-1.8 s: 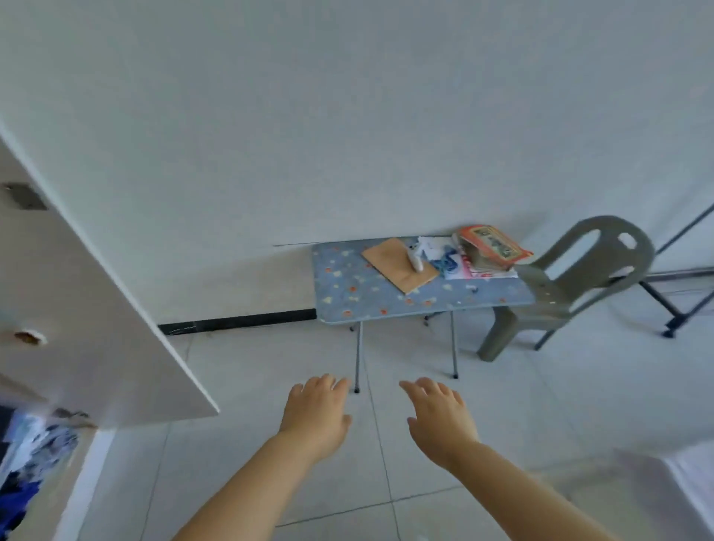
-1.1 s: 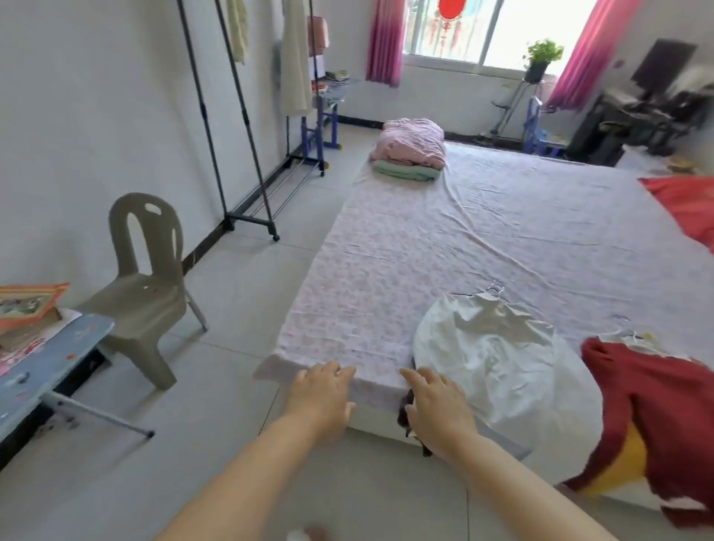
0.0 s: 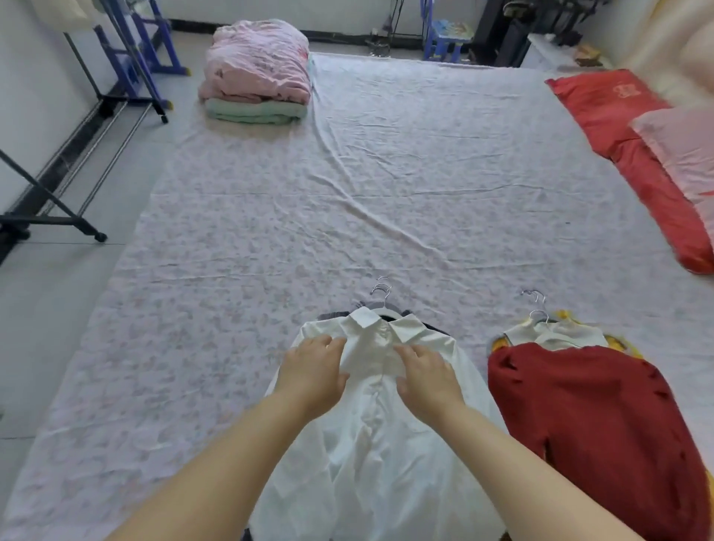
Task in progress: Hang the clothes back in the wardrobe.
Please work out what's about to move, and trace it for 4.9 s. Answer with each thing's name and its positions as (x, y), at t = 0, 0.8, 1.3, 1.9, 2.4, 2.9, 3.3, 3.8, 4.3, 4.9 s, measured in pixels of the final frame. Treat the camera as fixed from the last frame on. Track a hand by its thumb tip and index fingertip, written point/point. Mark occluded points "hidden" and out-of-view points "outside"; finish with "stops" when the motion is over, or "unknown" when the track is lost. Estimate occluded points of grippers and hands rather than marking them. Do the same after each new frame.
plain white shirt on hanger: (374, 435) (373, 407) (383, 391) (264, 499) hidden hidden hidden hidden hidden hidden
left hand: (349, 363)/(344, 329) (345, 321)/(338, 304) (347, 309)/(340, 285) (56, 537)/(51, 473) unknown
right hand: (402, 371)/(394, 339) (390, 312)/(389, 304) (392, 298)/(389, 288) (175, 468)/(133, 466) unknown

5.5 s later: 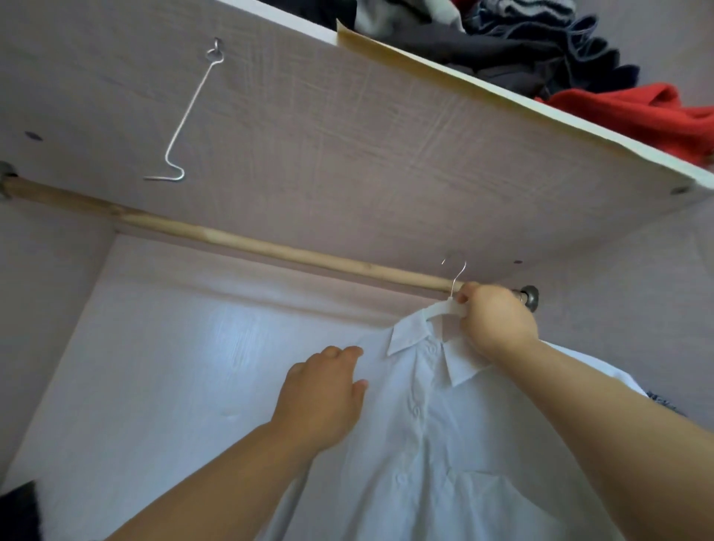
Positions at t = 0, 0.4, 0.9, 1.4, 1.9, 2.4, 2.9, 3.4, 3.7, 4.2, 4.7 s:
plain white shirt on hanger: (446, 446) (428, 457) (466, 521) stops
left hand: (367, 367)/(362, 330) (370, 398)/(369, 360) (279, 513)/(281, 458) unknown
right hand: (479, 314)/(457, 296) (458, 347)/(449, 333) (324, 527)/(323, 472) unknown

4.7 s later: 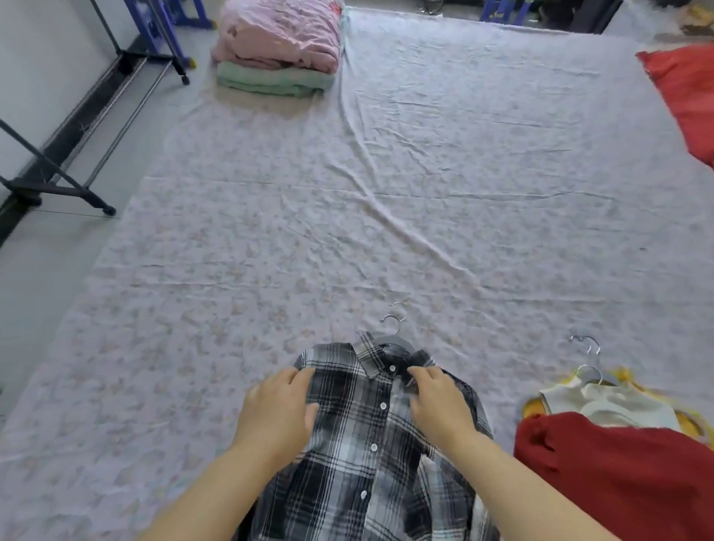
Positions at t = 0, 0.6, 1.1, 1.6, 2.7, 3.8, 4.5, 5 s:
black and white plaid shirt on hanger: (363, 452) (370, 422) (366, 425) (337, 477) hidden hidden hidden hidden
left hand: (319, 390)/(313, 353) (327, 373)/(321, 344) (311, 407)/(308, 373) (267, 460)/(250, 398) unknown
right hand: (413, 391)/(408, 363) (402, 346)/(402, 330) (397, 347)/(399, 342) (334, 427)/(340, 425) unknown

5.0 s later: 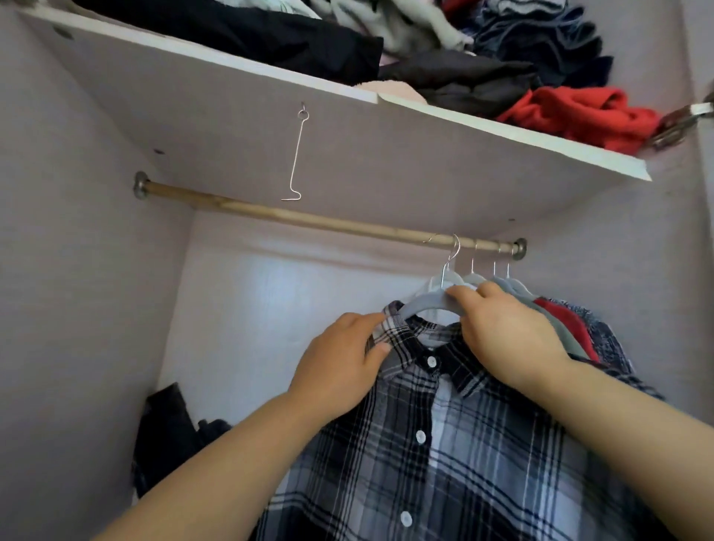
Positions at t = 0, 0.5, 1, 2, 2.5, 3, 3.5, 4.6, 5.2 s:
black and white plaid shirt on hanger: (446, 452) (411, 363) (394, 369) hidden hidden hidden hidden hidden hidden
left hand: (391, 337)/(393, 304) (378, 279)/(375, 254) (356, 303)/(355, 278) unknown
right hand: (474, 312)/(451, 289) (449, 266)/(437, 251) (426, 290)/(423, 269) outside unknown

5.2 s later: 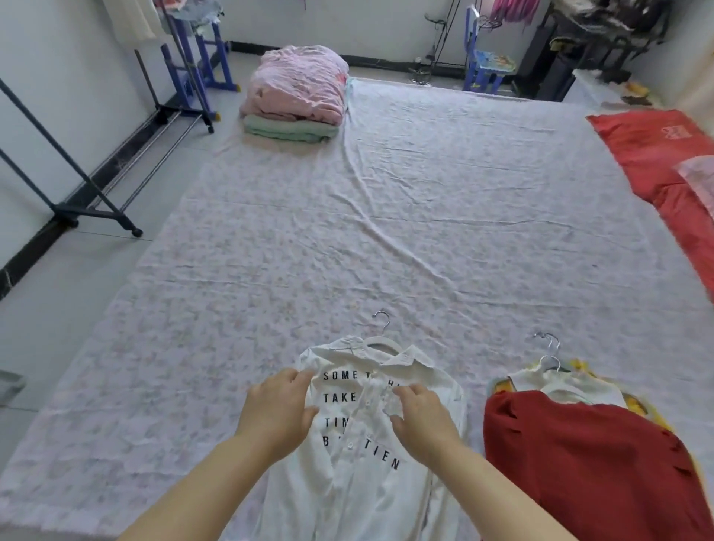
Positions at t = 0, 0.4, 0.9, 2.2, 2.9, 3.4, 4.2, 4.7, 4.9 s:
white shirt with black lettering on hanger: (359, 441) (359, 441) (368, 419) outside hidden hidden hidden hidden hidden
left hand: (319, 395)/(316, 355) (344, 353)/(338, 330) (340, 376)/(333, 350) unknown
right hand: (394, 411)/(392, 386) (403, 347)/(397, 341) (380, 337)/(386, 337) unknown

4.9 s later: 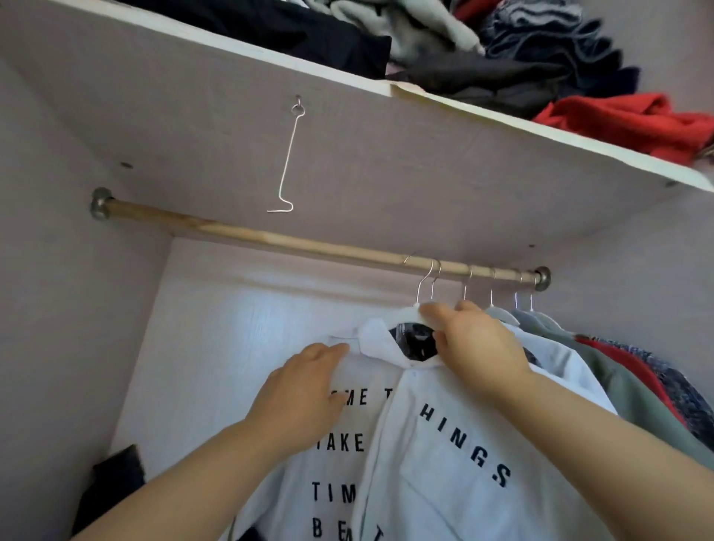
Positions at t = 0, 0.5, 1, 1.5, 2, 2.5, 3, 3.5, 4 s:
white shirt with black lettering on hanger: (407, 446) (397, 386) (434, 413) (434, 413) hidden hidden hidden hidden hidden
left hand: (348, 379)/(350, 327) (341, 355)/(344, 313) (315, 401)/(317, 356) outside unknown
right hand: (453, 333)/(427, 315) (428, 315)/(412, 301) (358, 403)/(345, 367) outside unknown

